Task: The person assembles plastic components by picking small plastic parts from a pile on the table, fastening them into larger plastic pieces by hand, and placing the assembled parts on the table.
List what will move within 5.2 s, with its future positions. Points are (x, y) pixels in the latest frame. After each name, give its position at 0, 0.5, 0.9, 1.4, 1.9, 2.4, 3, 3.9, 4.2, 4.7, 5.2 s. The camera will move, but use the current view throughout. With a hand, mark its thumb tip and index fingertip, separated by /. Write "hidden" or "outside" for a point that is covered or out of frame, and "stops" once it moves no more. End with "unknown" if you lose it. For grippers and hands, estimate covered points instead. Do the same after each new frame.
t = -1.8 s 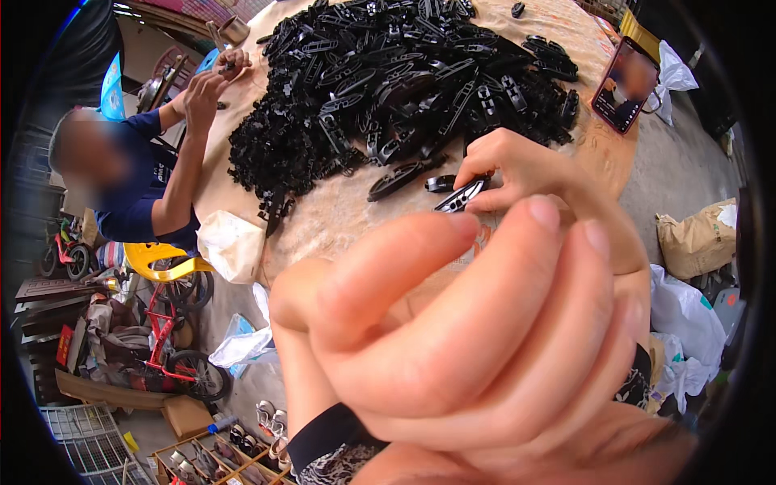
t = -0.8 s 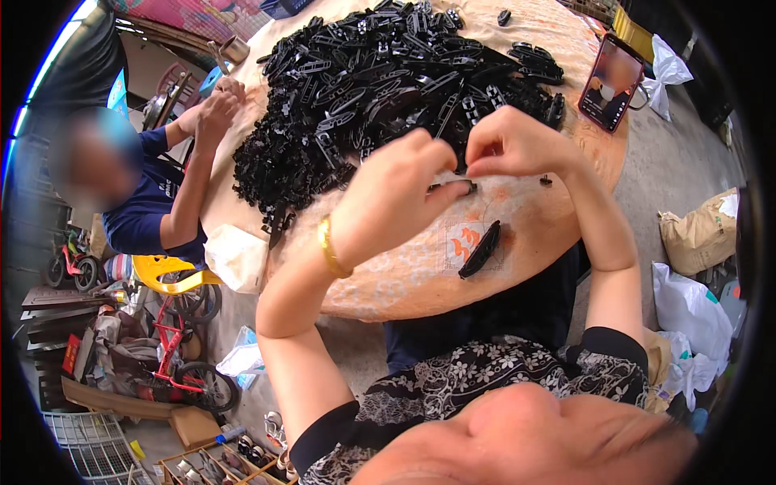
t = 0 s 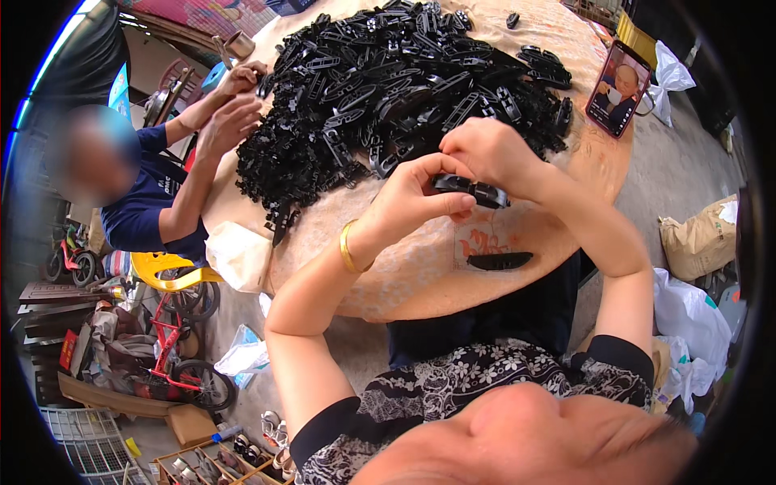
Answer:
black plastic hair clip: (469, 190) (450, 160) (444, 150) (437, 184) (458, 163) (507, 284) hidden hidden hidden hidden hidden
black plastic hair clip: hidden hidden hidden hidden hidden hidden (459, 185) (465, 194) (468, 196) (457, 226) (477, 212)
left hand: (471, 201)/(469, 181) (451, 168)/(448, 147) (441, 155)/(442, 134) (434, 149)/(460, 158) (451, 184)/(450, 152) (470, 247)/(476, 209) (452, 191)/(453, 164) (468, 201)/(470, 173) (455, 175)/(469, 160) (468, 196)/(481, 196) (474, 227)/(476, 194)
right hand: (453, 154)/(454, 149) (464, 160)/(464, 150) (465, 150)/(462, 144) (471, 172)/(455, 170) (463, 172)/(452, 145) (537, 166)/(537, 148) (535, 168)/(538, 155) (493, 197)/(494, 191) (503, 201)/(496, 196) (501, 222)/(485, 215) (490, 221)/(488, 193)

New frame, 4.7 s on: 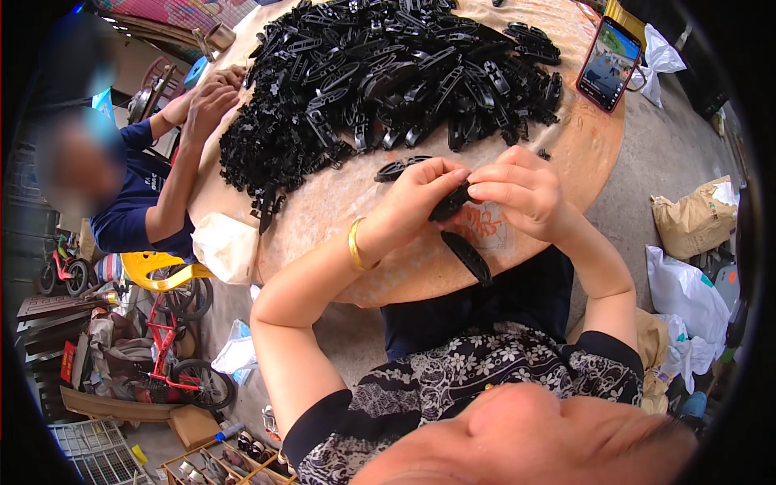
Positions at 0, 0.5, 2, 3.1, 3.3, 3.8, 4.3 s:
black plastic hair clip: (451, 201) (471, 186) (476, 225) stops
black plastic hair clip: (401, 169) (401, 169) (456, 158) (462, 172) (469, 182) (475, 187) (475, 187)
left hand: (460, 171)/(474, 172) (468, 203)/(469, 169) (450, 164)/(455, 137) (463, 188)/(467, 164) (463, 196)/(469, 169) (419, 144)/(412, 121) (430, 150)/(424, 132)
right hand: (496, 197)/(479, 189) (484, 196)/(481, 167) (485, 151)/(485, 143) (480, 183)/(475, 157) (484, 190)/(479, 165) (527, 142)/(532, 128) (526, 135)/(530, 120)

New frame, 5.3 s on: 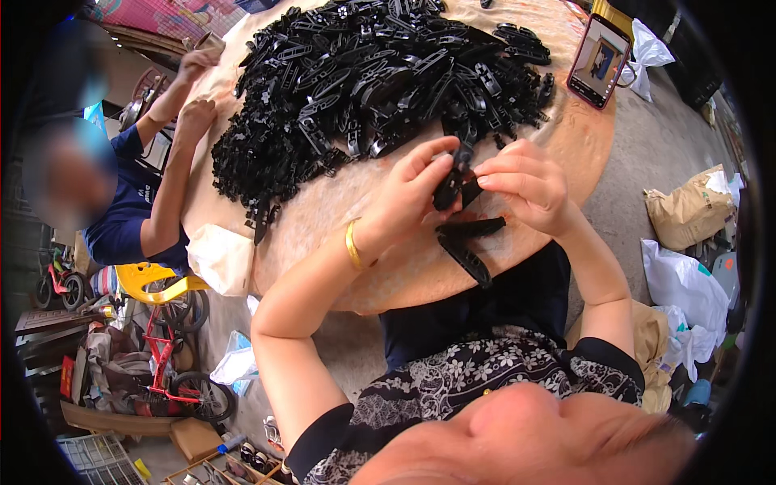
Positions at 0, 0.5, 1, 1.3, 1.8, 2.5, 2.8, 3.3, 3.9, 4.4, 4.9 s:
black plastic hair clip: (452, 177) (455, 184) (469, 180) (462, 219) (486, 229) stops
black plastic hair clip: hidden hidden hidden hidden (457, 159) (461, 179) (460, 180) (455, 178) (456, 174) (448, 182) (442, 206)
small black plastic insert: hidden hidden hidden hidden hidden (510, 137) (488, 163) (466, 171) (468, 172) hidden hidden
left hand: (443, 155)/(455, 142) (469, 187)/(471, 174) (468, 201)/(469, 168) (401, 148)/(384, 134) (443, 176)/(437, 156) (456, 188)/(456, 168) (456, 187)/(457, 168) (460, 184)/(459, 168) (459, 183)/(457, 165) (449, 157)/(463, 147) (461, 175)/(464, 188)
right hand: (495, 186)/(488, 181) (491, 191)/(482, 179) (485, 190)/(480, 162) (484, 221)/(480, 199) (511, 140)/(517, 130) (525, 142)/(523, 133) (506, 161)/(503, 144) (481, 171)/(482, 166) (483, 178)/(479, 173) (486, 189)/(476, 187) (480, 212)/(476, 206)

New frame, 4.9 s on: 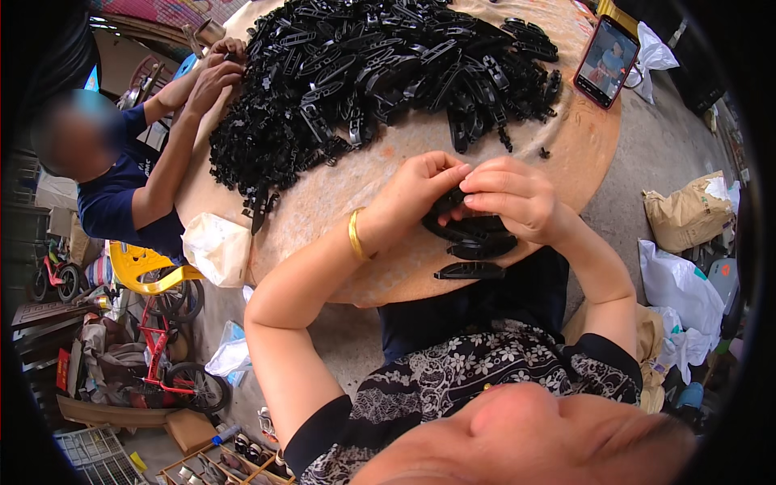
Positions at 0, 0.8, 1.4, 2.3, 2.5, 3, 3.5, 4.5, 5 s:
black plastic hair clip: (451, 199) (472, 182) (476, 216) stops
black plastic hair clip: hidden hidden hidden (472, 177) (465, 174) (469, 168) (464, 180) (487, 207) (486, 175)
small black plastic insert: hidden hidden hidden (495, 154) (474, 172) (479, 167) hidden hidden hidden
left hand: (466, 168)/(468, 180) (463, 195)/(467, 161) (440, 166)/(449, 143) (463, 189)/(461, 168) (471, 188)/(469, 166) (470, 173)/(471, 147) (465, 166)/(474, 169) (482, 219)/(491, 187) (476, 187)/(477, 151)
right hand: (484, 206)/(481, 200) (485, 193)/(479, 167) (476, 161)/(463, 143) (497, 160)/(501, 148) (483, 175)/(484, 161) (494, 174)/(490, 165) (498, 190)/(484, 181) (553, 381)/(526, 374) (546, 349)/(547, 343)

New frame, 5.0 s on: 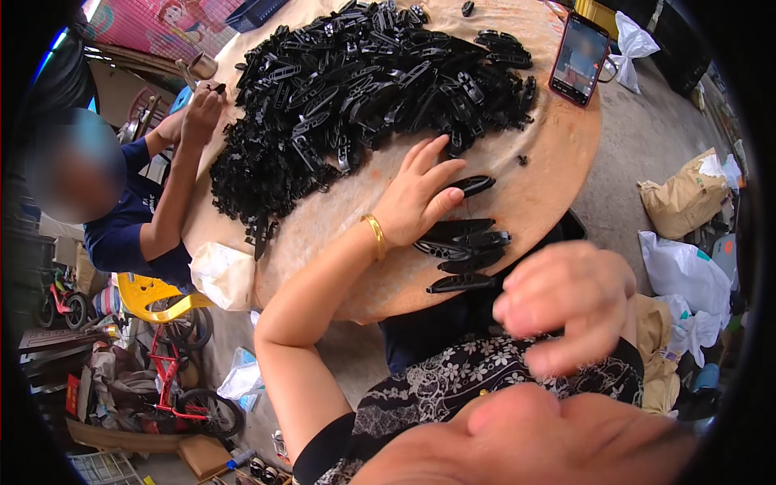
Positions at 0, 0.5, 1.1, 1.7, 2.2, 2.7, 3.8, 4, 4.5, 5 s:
black plastic hair clip: hidden hidden (441, 126) (486, 149) (471, 153) (468, 181) (491, 176) (484, 182) (477, 182) (487, 171)
left hand: (462, 199)/(462, 165) (456, 155)/(450, 131) (435, 140)/(432, 125) (473, 169)/(478, 152) (459, 150)/(470, 136) (476, 167)/(477, 182) (487, 209)/(494, 172) (490, 207)/(494, 187) (488, 205)/(490, 189) (485, 198)/(494, 179)
right hand: (533, 345)/(530, 338) (508, 127)/(508, 112) (518, 140)/(519, 121) (507, 164)/(509, 155) (508, 173)/(509, 163) (502, 195)/(491, 187) (499, 206)/(501, 172) (502, 207)/(505, 181) (496, 207)/(501, 186) (507, 191)/(512, 179)

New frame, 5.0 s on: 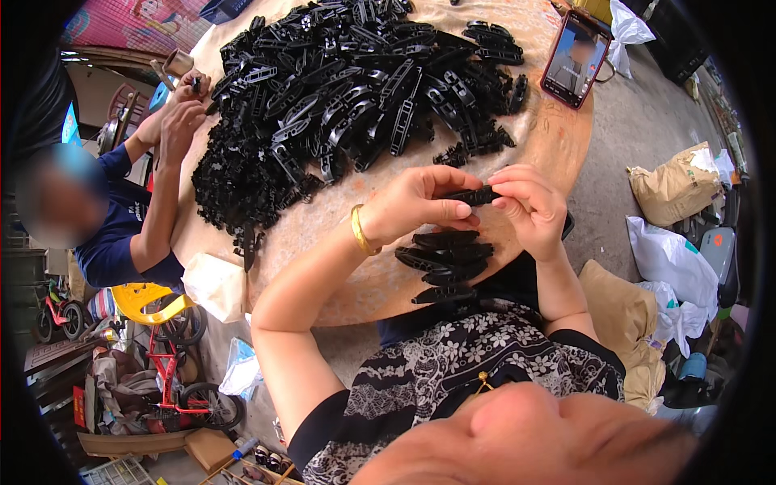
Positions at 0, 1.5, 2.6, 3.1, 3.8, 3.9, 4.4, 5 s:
black plastic hair clip: (468, 195) (467, 222) (462, 225) (462, 225) (462, 225) (462, 225) hidden hidden
black plastic hair clip: hidden hidden (450, 159) (452, 167) (463, 190) (462, 177) (448, 200) (448, 200)
small black plastic insert: hidden hidden (506, 151) (467, 168) hidden hidden hidden hidden
left hand: (467, 209)/(477, 186) (467, 228)/(468, 206) (448, 169)/(446, 143) (458, 180)/(457, 158) (467, 202)/(471, 174) (463, 194)/(463, 152) (391, 151)/(383, 134) (412, 150)/(406, 126)
right hand: (490, 201)/(496, 189) (510, 145)/(513, 126) (509, 163)/(515, 153) (481, 173)/(481, 170) (477, 194)/(477, 165) (476, 193)/(477, 164) (479, 193)/(477, 171) (514, 149)/(515, 141)

